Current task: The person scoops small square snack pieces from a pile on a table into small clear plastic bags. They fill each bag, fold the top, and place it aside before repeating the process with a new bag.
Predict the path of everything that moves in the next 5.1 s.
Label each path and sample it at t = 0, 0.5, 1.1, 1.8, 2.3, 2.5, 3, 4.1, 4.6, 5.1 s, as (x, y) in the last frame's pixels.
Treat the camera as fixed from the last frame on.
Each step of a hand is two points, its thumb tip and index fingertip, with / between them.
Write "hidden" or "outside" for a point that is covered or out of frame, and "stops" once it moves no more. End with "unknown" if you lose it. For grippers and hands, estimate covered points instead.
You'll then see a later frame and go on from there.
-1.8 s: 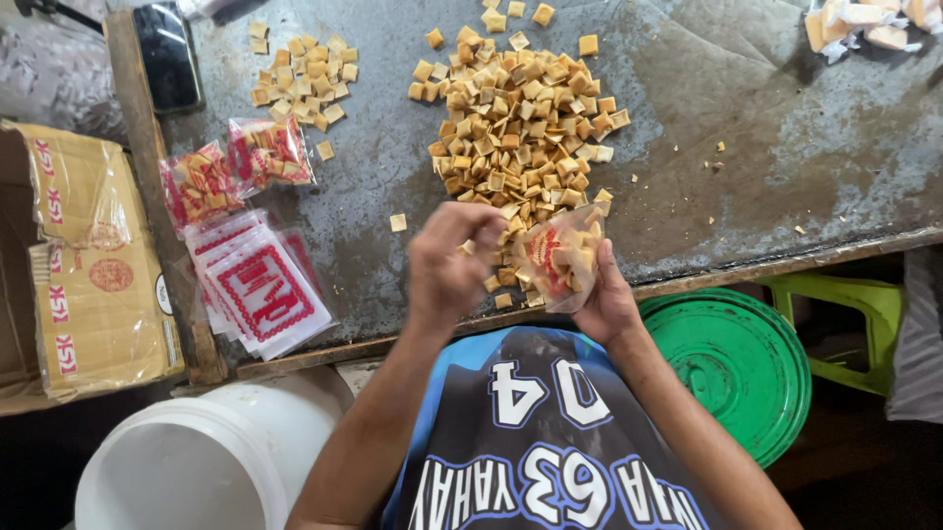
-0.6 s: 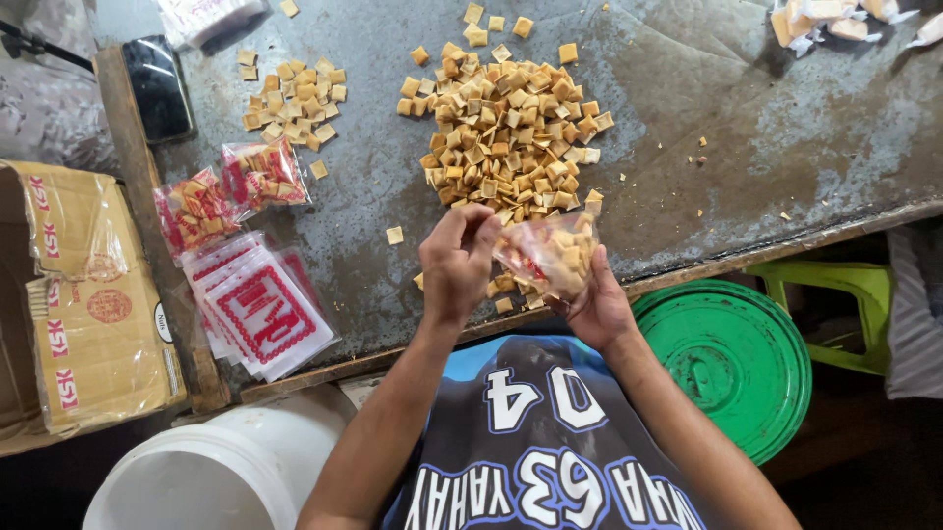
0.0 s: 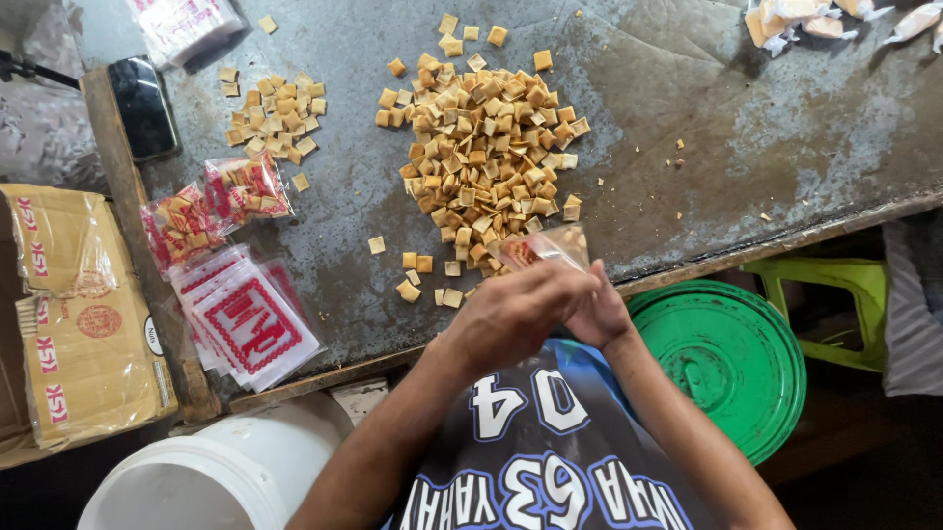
clear plastic snack bag with red print: (548, 253) (573, 276) (573, 267) (561, 254) (546, 254) (543, 252) (563, 260) (546, 259) (562, 263) (573, 261)
left hand: (583, 296)/(601, 289) (486, 257)/(476, 242) (458, 220)/(458, 212) (451, 205)/(451, 198) (498, 242)/(491, 234) (471, 215)/(471, 206) (444, 224)/(446, 207) (538, 269)/(532, 246) (438, 228)/(425, 220) (485, 276)/(480, 260)
right hand: (604, 253)/(544, 275) (615, 249)/(564, 253) (613, 245)/(563, 245) (611, 228)/(552, 236) (595, 224)/(541, 232) (593, 224)/(537, 233) (612, 244)/(563, 246) (586, 237)/(535, 238) (607, 252)/(559, 245) (619, 245)/(569, 242)

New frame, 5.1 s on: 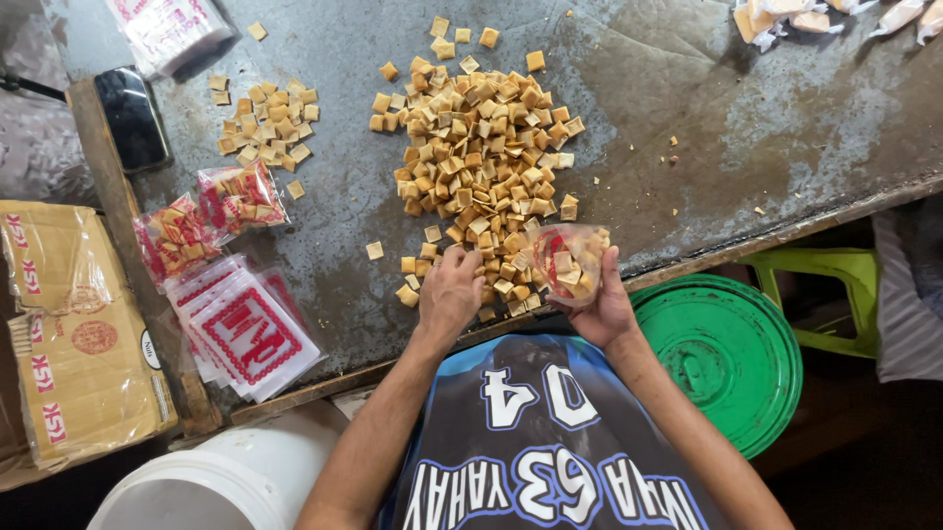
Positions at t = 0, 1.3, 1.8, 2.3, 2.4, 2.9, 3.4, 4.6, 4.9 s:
clear plastic snack bag with red print: (570, 264) (577, 271) (576, 271) (561, 272) (560, 272) (554, 275) (548, 274) (567, 281) (579, 282)
left hand: (483, 281)/(478, 265) (487, 257)/(483, 237) (443, 259)/(443, 246) (417, 269)/(411, 258) (404, 268)/(399, 259) (446, 268)/(438, 254) (525, 265)/(523, 255) (490, 298)/(481, 282) (472, 298)/(473, 288)
right hand: (616, 246)/(566, 245) (623, 259)/(571, 253) (622, 253)/(568, 255) (607, 255)/(556, 257) (606, 256)/(555, 257) (598, 260)/(549, 258) (594, 249)/(535, 249) (612, 263)/(558, 265) (625, 268)/(576, 265)

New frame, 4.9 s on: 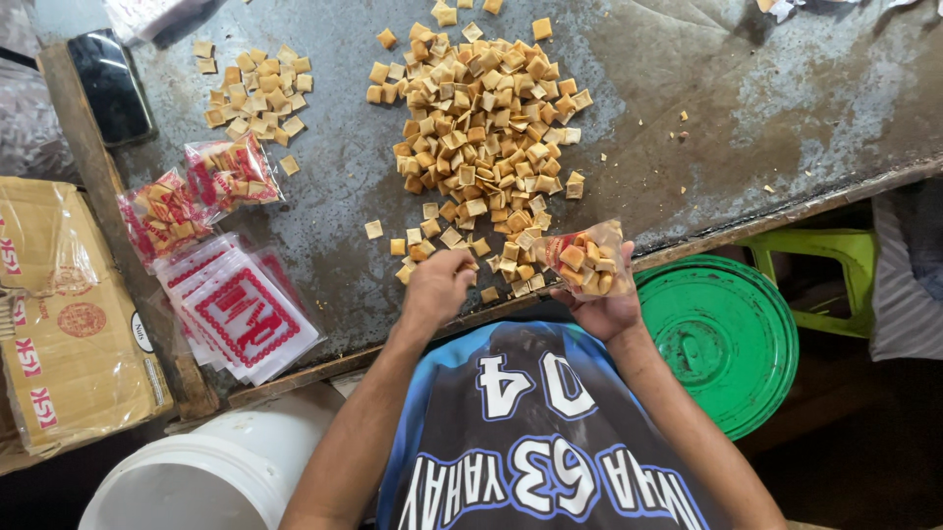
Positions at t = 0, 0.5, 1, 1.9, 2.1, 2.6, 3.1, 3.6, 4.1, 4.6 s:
clear plastic snack bag with red print: (585, 261) (598, 255) (591, 252) (593, 251) (586, 268) (585, 234) (594, 241) (588, 250) (560, 254) (553, 266)
left hand: (474, 277)/(475, 267) (491, 246)/(490, 231) (499, 228)/(497, 219) (581, 293)/(576, 238) (559, 295)/(609, 210) (578, 207)/(577, 204) (573, 245)/(571, 215) (562, 247)/(564, 244) (529, 251)/(525, 252) (513, 250)/(512, 276)
right hand: (632, 247)/(582, 243) (645, 240)/(589, 239) (635, 227)/(575, 242) (630, 228)/(561, 221) (628, 225)/(564, 215) (597, 215)/(574, 203) (595, 234)/(587, 239) (592, 239)/(594, 234) (576, 242)/(566, 243) (585, 263)/(571, 258)

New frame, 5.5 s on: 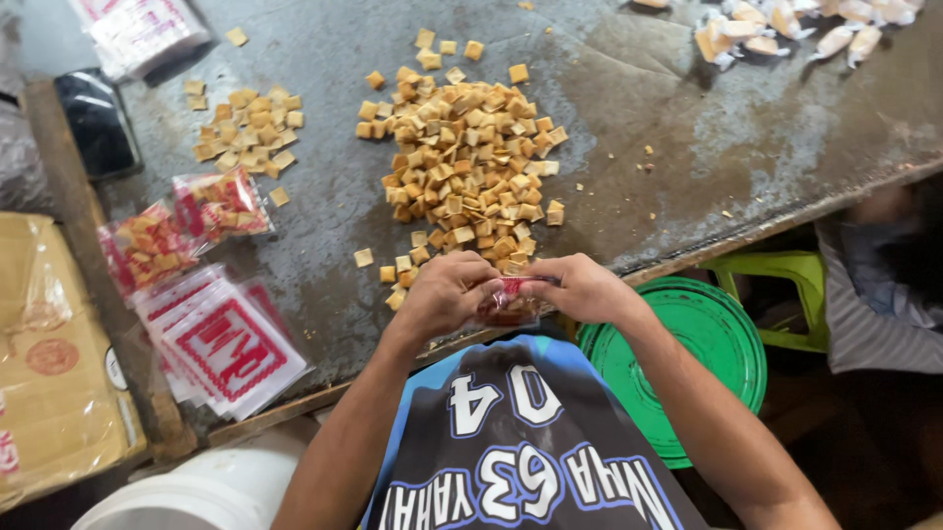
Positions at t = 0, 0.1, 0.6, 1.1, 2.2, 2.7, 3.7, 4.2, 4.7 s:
clear plastic snack bag with red print: (508, 299) (488, 312) (316, 260) (288, 257) stops
clear plastic snack bag with red print: (231, 349) (231, 349) (231, 349) (231, 349) (199, 329) (458, 253) (557, 295) (639, 225) (588, 246)
left hand: (500, 283)/(502, 282) (489, 298)/(489, 287) (297, 247)/(297, 244) (217, 303)/(212, 292) (145, 335)/(133, 313) (398, 261)/(407, 250) (385, 134)/(393, 125) (341, 115)/(354, 128) (364, 116)/(358, 110)
right hand: (520, 287)/(516, 284) (500, 293)/(500, 296) (481, 287)/(478, 287) (485, 301)/(483, 300) (527, 294)/(522, 287) (504, 265)/(485, 240) (576, 283)/(583, 278) (630, 251)/(633, 242) (568, 272)/(562, 261)

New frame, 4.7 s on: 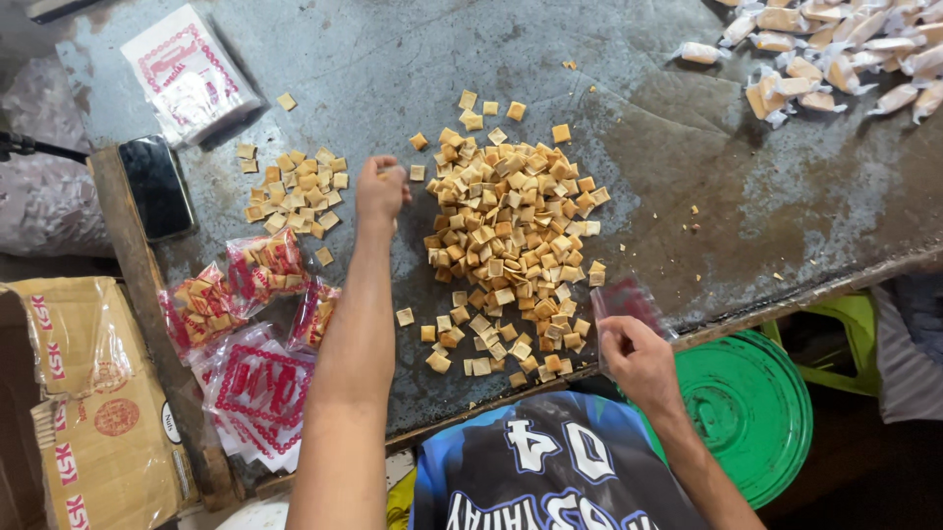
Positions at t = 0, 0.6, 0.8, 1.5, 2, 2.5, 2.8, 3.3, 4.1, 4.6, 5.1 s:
clear plastic snack bag with red print: (626, 309) (618, 309) (600, 299) (594, 306) (636, 311) (580, 326) (570, 326) (576, 327) (557, 327) (605, 349) (611, 346)
left hand: (401, 172)/(395, 165) (448, 180)/(448, 171) (558, 301)/(566, 286) (595, 333)/(597, 298) (550, 260)/(542, 236) (506, 271)/(498, 259) (577, 346)/(587, 324) (573, 334)/(579, 304) (538, 352)/(530, 333) (449, 251)/(451, 239) (473, 270)/(466, 258)
right hand: (605, 335)/(599, 324) (588, 328)/(589, 321) (565, 321)/(568, 317) (599, 322)/(598, 317) (661, 318)/(658, 310) (604, 330)/(601, 324) (583, 326)/(581, 321) (598, 328)/(595, 322) (594, 300)/(574, 303) (631, 308)/(587, 334) (636, 313)/(601, 325)

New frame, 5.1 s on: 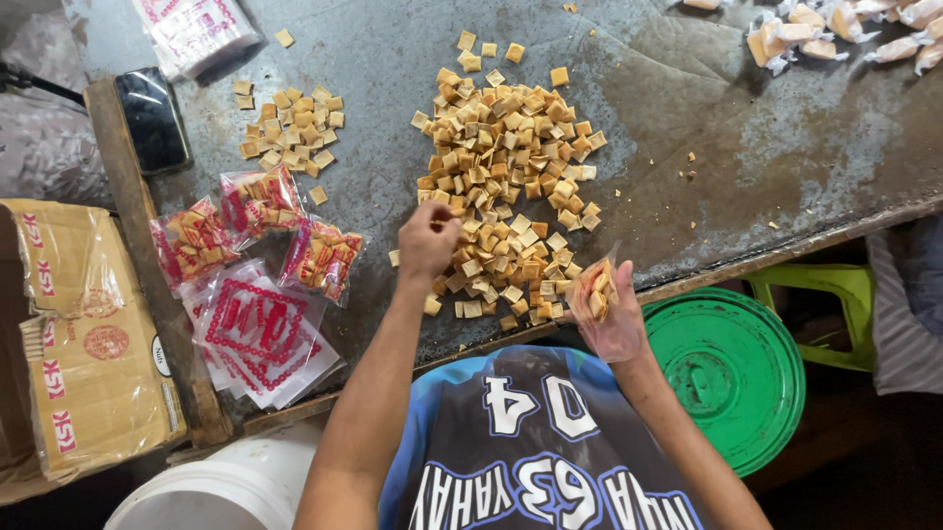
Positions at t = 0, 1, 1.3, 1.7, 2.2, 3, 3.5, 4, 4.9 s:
clear plastic snack bag with red print: (601, 302) (592, 295) (587, 299) (585, 300) (573, 292) (590, 282) (572, 290) (587, 298) (598, 288)
left hand: (466, 222)/(459, 211) (418, 227)/(421, 219) (449, 233)/(444, 229) (419, 218)/(418, 211) (457, 228)/(454, 221) (407, 281)/(410, 276) (451, 270)/(439, 254) (452, 245)/(443, 233) (414, 250)/(421, 255)
right hand: (626, 266)/(592, 279) (616, 255)/(583, 282) (609, 262)/(575, 275) (606, 265)/(577, 278) (608, 247)/(581, 287) (610, 250)/(579, 273) (600, 258)/(568, 276) (611, 269)/(578, 286) (621, 257)/(594, 276)

